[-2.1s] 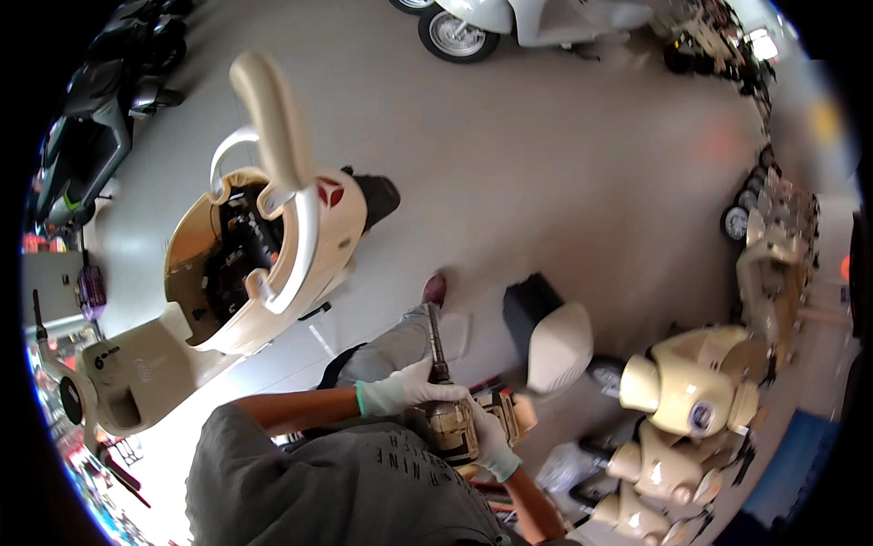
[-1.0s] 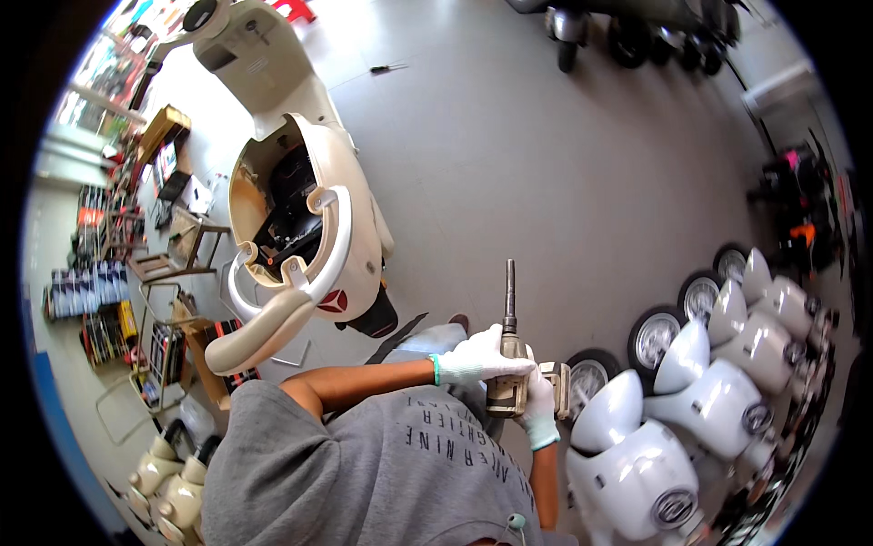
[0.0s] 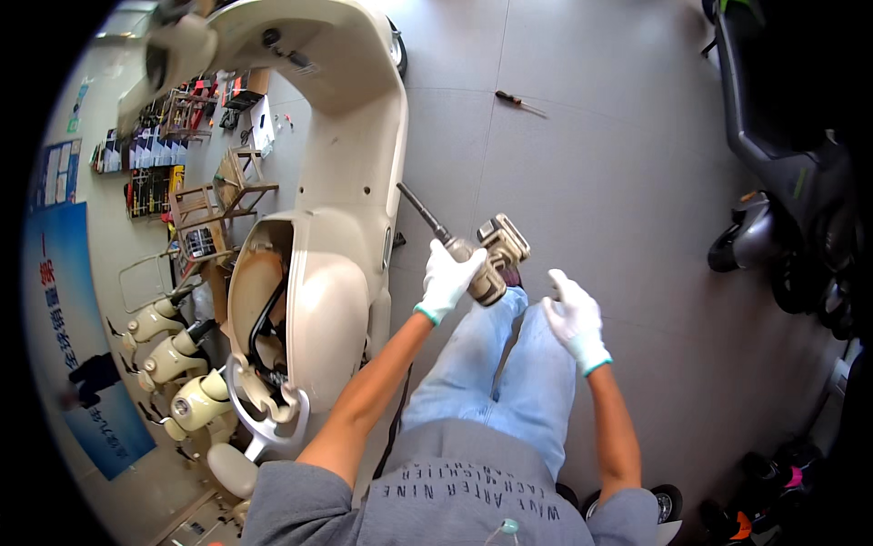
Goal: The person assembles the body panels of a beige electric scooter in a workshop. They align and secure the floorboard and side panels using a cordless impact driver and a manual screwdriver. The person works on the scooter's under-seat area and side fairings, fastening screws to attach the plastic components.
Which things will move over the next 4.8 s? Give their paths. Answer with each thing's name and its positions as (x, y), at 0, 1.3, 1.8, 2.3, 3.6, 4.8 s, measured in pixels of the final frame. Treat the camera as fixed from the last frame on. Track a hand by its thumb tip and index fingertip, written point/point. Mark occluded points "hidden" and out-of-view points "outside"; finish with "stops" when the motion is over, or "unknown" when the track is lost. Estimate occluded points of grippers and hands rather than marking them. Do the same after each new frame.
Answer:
cordless impact driver with socket extension: (476, 273) (475, 168) stops
red and black screwdriver: (517, 102) (501, 97) (508, 94) (433, 129) (411, 130) (385, 145)
left hand: (483, 254)/(445, 247) (384, 139)/(365, 121) (379, 137)/(366, 115) (376, 139)/(363, 117) (379, 140)/(363, 116) (374, 125)/(383, 123)
right hand: (551, 299)/(555, 272) (502, 88)/(503, 97) (508, 92)/(509, 97) (436, 121)/(427, 125) (417, 127)/(409, 132) (396, 135)/(392, 140)

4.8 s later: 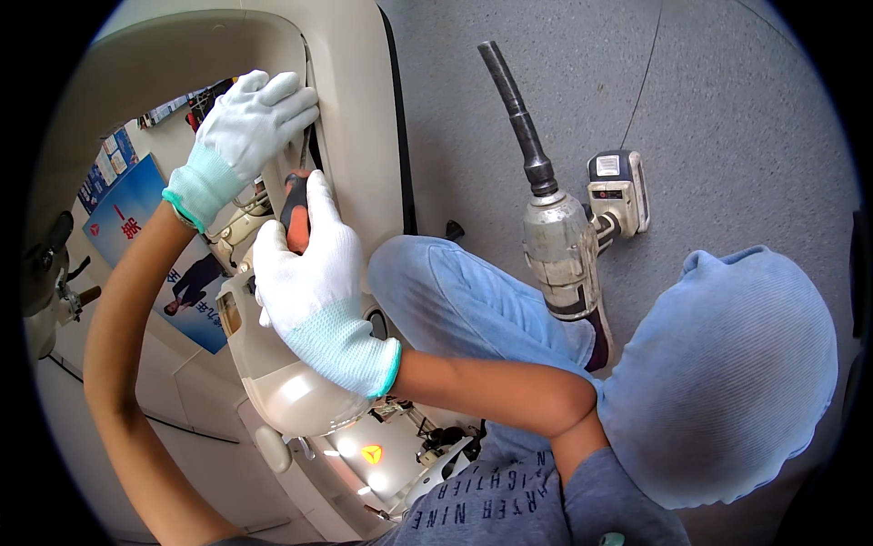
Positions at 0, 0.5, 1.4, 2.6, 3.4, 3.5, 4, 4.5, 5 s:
red and black screwdriver: (296, 198) (297, 203) (320, 194) (386, 183) (391, 172) (394, 165) stops
beige scooter floorboard panel: (284, 167) (279, 170) (288, 192) (292, 196) stops
left hand: (277, 129)/(306, 105) (266, 125)/(304, 107) (319, 130)/(267, 81) (305, 132)/(269, 73) stops
right hand: (268, 226)/(308, 182) (272, 236)/(312, 183) (308, 232)/(321, 181) (398, 220)/(397, 166) (412, 207)/(403, 152) (418, 208)/(408, 152) (420, 205)/(409, 155) (422, 192)/(414, 152) (430, 185)/(418, 152)

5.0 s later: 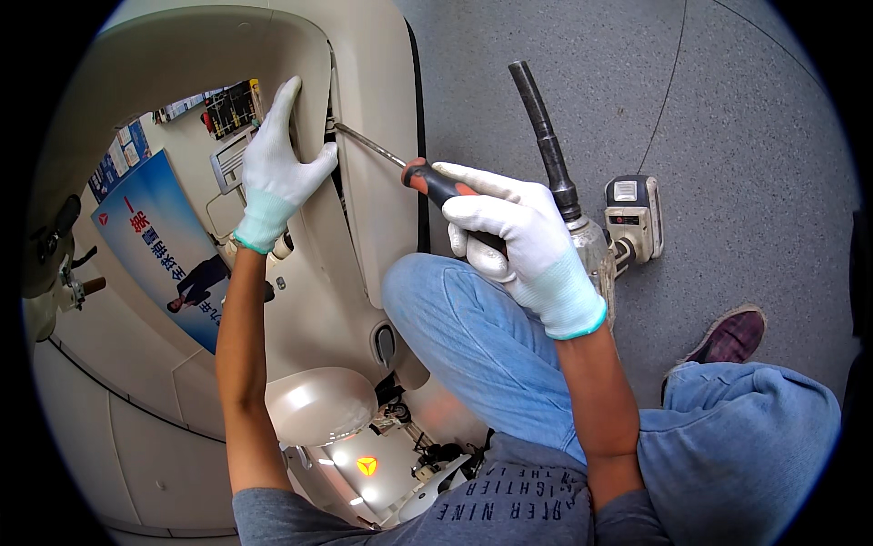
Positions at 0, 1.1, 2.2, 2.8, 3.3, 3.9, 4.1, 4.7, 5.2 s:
red and black screwdriver: (426, 179) (427, 177) (412, 170) (404, 158) (410, 165) (422, 157) (421, 156) (414, 147) (412, 151)
left hand: (321, 141)/(296, 79) (326, 144)/(293, 83) (317, 135)/(289, 88) (327, 117)/(288, 66) (316, 121)/(287, 62) (320, 123)/(289, 67) (320, 122)/(288, 67) (318, 123)/(288, 67) (312, 125)/(288, 65)
right hand: (456, 203)/(443, 169) (465, 183)/(436, 168) (434, 189)/(425, 162) (426, 191)/(410, 162) (433, 198)/(417, 161) (443, 180)/(435, 148) (444, 176)/(433, 147) (438, 171)/(420, 149) (430, 181)/(416, 145)

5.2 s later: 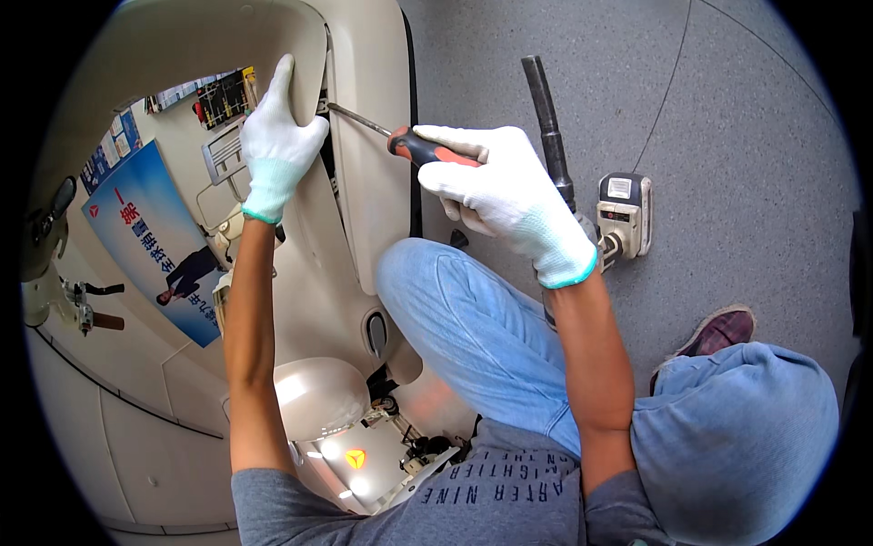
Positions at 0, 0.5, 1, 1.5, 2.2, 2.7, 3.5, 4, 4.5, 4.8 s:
cordless impact driver with socket extension: (595, 243) (595, 243) (595, 243) (595, 243) (595, 243) (595, 243) (595, 243) (625, 251) (644, 228) (607, 331)
red and black screwdriver: (411, 145) (406, 149) (401, 161) (470, 154) (716, 90) (571, 100) stops
small metal bolt: hidden hidden hidden hidden (269, 132) (269, 132) (269, 132) (280, 121) (289, 182) (303, 241)
left hand: (310, 117)/(286, 56) (314, 111)/(286, 58) (333, 118)/(294, 59) (288, 70)/(278, 55) (280, 127)/(277, 111) (293, 156)/(289, 140) (343, 136)/(292, 118) (277, 121)/(274, 117) (272, 145)/(281, 138) (344, 258)/(363, 252)
right hand: (429, 175)/(415, 139) (424, 179)/(409, 156) (408, 188)/(392, 143) (468, 224)/(458, 132) (701, 80)/(722, 80) (255, 132)/(243, 112) (620, 92)/(647, 104) (630, 232)/(634, 202) (634, 244)/(646, 209) (623, 350)/(629, 304)

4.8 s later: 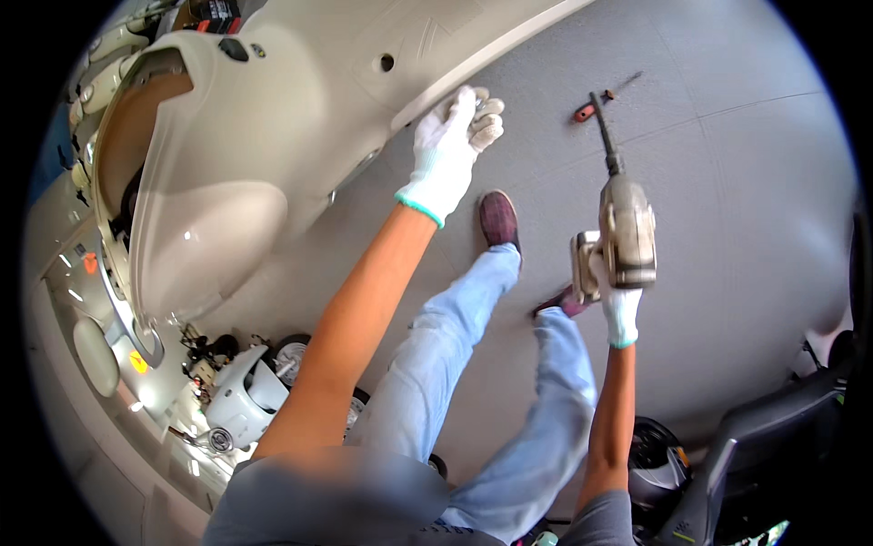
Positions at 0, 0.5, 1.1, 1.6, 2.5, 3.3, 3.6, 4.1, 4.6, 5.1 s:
cordless impact driver with socket extension: (626, 232) (643, 423) (336, 456) (375, 115) outside (345, 20) (350, 16) (369, 41) (356, 23) (356, 40)
small metal bolt: (447, 43) (485, 214) (454, 125) (433, 72) hidden hidden hidden hidden hidden hidden
left hand: (467, 87)/(483, 95) (456, 201)/(489, 210) (400, 181)/(423, 191) (427, 58)/(441, 62) (466, 47)/(479, 55) (436, 64)/(452, 52) (433, 63)/(447, 49) (443, 74)/(459, 61) (432, 66)/(446, 51) (447, 71)/(454, 58)
right hand: (597, 250)/(613, 226) (621, 415)/(639, 370) (647, 387)/(626, 340) (616, 256)/(616, 186) (569, 56)/(564, 38) (473, 31)/(474, 16) (472, 47)/(482, 30) (485, 50)/(485, 37) (465, 36)/(486, 26) (499, 37)/(500, 22)

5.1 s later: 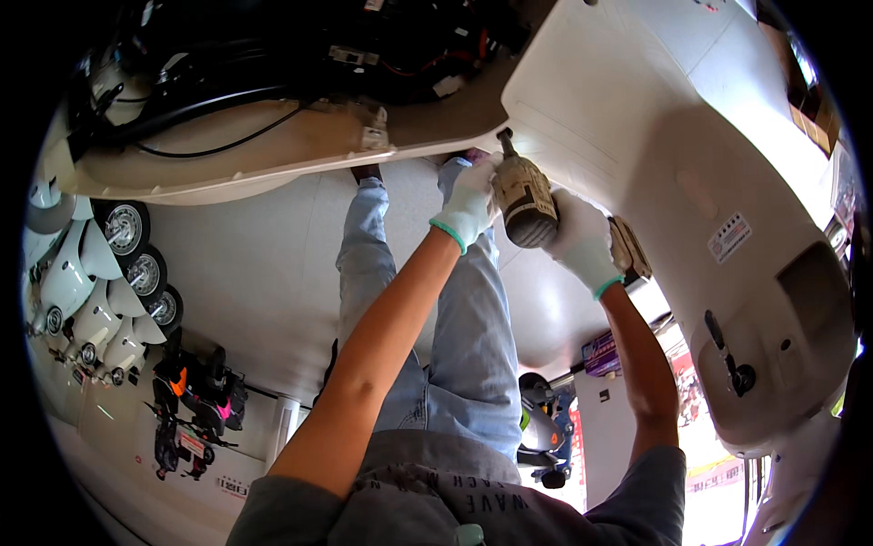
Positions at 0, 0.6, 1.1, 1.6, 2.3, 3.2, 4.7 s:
cordless impact driver with socket extension: (524, 199) (465, 339) (131, 363) hidden hidden hidden hidden
left hand: (499, 157)/(512, 160) (424, 270)/(437, 277) (109, 369)/(122, 340) unknown
right hand: (539, 224)/(549, 210) (470, 373)/(473, 335) (149, 350)/(134, 331) unknown

